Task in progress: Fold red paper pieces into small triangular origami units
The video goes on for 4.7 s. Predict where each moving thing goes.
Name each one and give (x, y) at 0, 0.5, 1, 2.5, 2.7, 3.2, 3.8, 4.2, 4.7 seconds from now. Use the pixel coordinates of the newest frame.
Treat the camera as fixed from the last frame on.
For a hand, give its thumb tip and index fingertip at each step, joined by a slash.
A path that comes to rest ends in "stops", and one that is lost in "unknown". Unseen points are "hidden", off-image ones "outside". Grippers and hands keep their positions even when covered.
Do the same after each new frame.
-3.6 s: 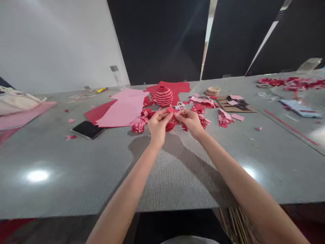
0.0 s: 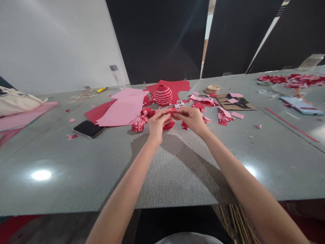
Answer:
left hand: (171, 114)/(170, 110) (173, 115)/(170, 113) (173, 117)/(169, 113) (173, 117)/(169, 116) (174, 117)/(171, 116) (171, 115)/(171, 110) (173, 116)/(172, 113) (175, 113)/(175, 110) (177, 114)/(176, 113)
right hand: (173, 115)/(172, 115) (177, 118)/(173, 117) (175, 114)/(175, 116) (175, 113)/(178, 112) (175, 113)/(182, 106) (171, 119)/(173, 121) (177, 116)/(175, 117) (176, 114)/(177, 114) (178, 114)/(180, 113)

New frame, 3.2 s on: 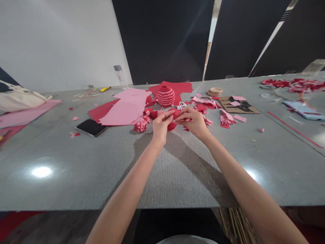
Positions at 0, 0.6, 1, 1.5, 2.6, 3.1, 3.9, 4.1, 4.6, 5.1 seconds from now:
left hand: (174, 116)/(174, 111) (176, 117)/(176, 114) (179, 114)/(178, 111) (180, 115)/(180, 114) (181, 118)/(176, 117) (179, 120)/(176, 118) (181, 117)/(176, 116) (179, 117)/(175, 117) (180, 118)/(180, 117) (178, 117)/(178, 119)
right hand: (174, 120)/(176, 122) (180, 117)/(178, 118) (180, 115)/(180, 115) (181, 115)/(183, 114) (181, 112)/(189, 108) (182, 116)/(183, 113) (180, 115)/(183, 112) (179, 115)/(180, 112) stops

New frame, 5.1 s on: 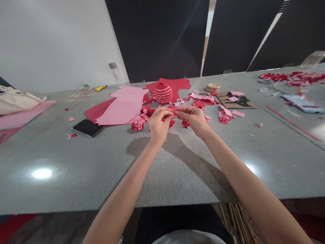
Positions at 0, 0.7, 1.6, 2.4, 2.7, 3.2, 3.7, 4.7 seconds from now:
small red paper piece: (173, 112) (173, 111) (175, 106) (176, 101) (174, 98) stops
left hand: (175, 114)/(175, 116) (172, 111)/(169, 112) (174, 105)/(172, 104) (175, 99)/(173, 98) (171, 97)/(169, 95) (171, 100)/(170, 99) (173, 100)/(171, 97) (174, 101)/(174, 99)
right hand: (176, 113)/(176, 110) (174, 116)/(178, 113) (176, 111)/(179, 109) (175, 104)/(180, 102) (181, 97)/(176, 101) (181, 97)/(173, 103) (175, 100)/(177, 101) (176, 100)/(176, 97)

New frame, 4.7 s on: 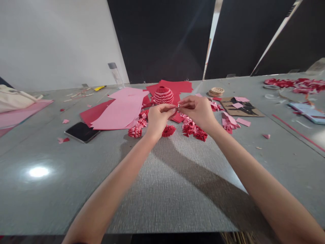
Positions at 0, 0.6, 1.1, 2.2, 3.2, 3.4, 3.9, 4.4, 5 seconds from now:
small red paper piece: (177, 107) (173, 107) (176, 107) (190, 113) hidden hidden hidden hidden hidden
small red paper piece: (177, 118) (177, 118) (177, 118) (177, 118) (177, 118) (177, 118) (170, 118) (173, 119) (180, 111)
left hand: (177, 110)/(177, 107) (172, 106)/(172, 105) (176, 106)/(173, 104) (178, 108)/(178, 109) (171, 100)/(170, 102) (171, 100)/(170, 101) (175, 103)/(174, 104) (179, 107)/(178, 108) (175, 110)/(173, 110)
right hand: (179, 109)/(179, 106) (182, 108)/(174, 108) (174, 110)/(177, 112) (192, 116)/(191, 114) (199, 120)/(198, 122) (194, 119)/(192, 119) (175, 119)/(171, 118) (179, 118)/(175, 119) (182, 101)/(185, 105)

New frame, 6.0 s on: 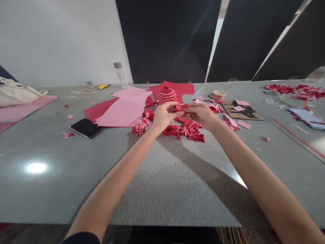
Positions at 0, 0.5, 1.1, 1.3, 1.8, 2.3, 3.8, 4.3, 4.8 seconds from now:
small red paper piece: (181, 108) (188, 107) (187, 103) (187, 102) (186, 102) (184, 104) (189, 107) stops
left hand: (184, 114)/(180, 104) (184, 110)/(182, 109) (181, 109)/(179, 105) (182, 109)/(180, 107) (183, 110)/(180, 107) (181, 107)/(178, 103) (181, 110)/(181, 108) stops

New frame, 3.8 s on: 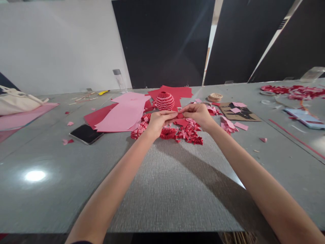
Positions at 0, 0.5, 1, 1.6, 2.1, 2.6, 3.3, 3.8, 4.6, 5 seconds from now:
left hand: (177, 114)/(177, 112) (177, 116)/(178, 113) (176, 114)/(177, 112) (179, 117)/(177, 113) (176, 118)/(176, 121) (177, 118)/(176, 124) (177, 112)/(175, 117) (176, 113)/(177, 110) (176, 114)/(176, 110) (175, 116)/(176, 114)
right hand: (182, 114)/(180, 113) (181, 113)/(178, 111) (183, 114)/(178, 114) (176, 113)/(177, 115) (174, 112)/(176, 117) (179, 113)/(180, 117) (172, 117)/(172, 115) (180, 114)/(179, 111) (177, 112)/(177, 111) (179, 111)/(179, 106)

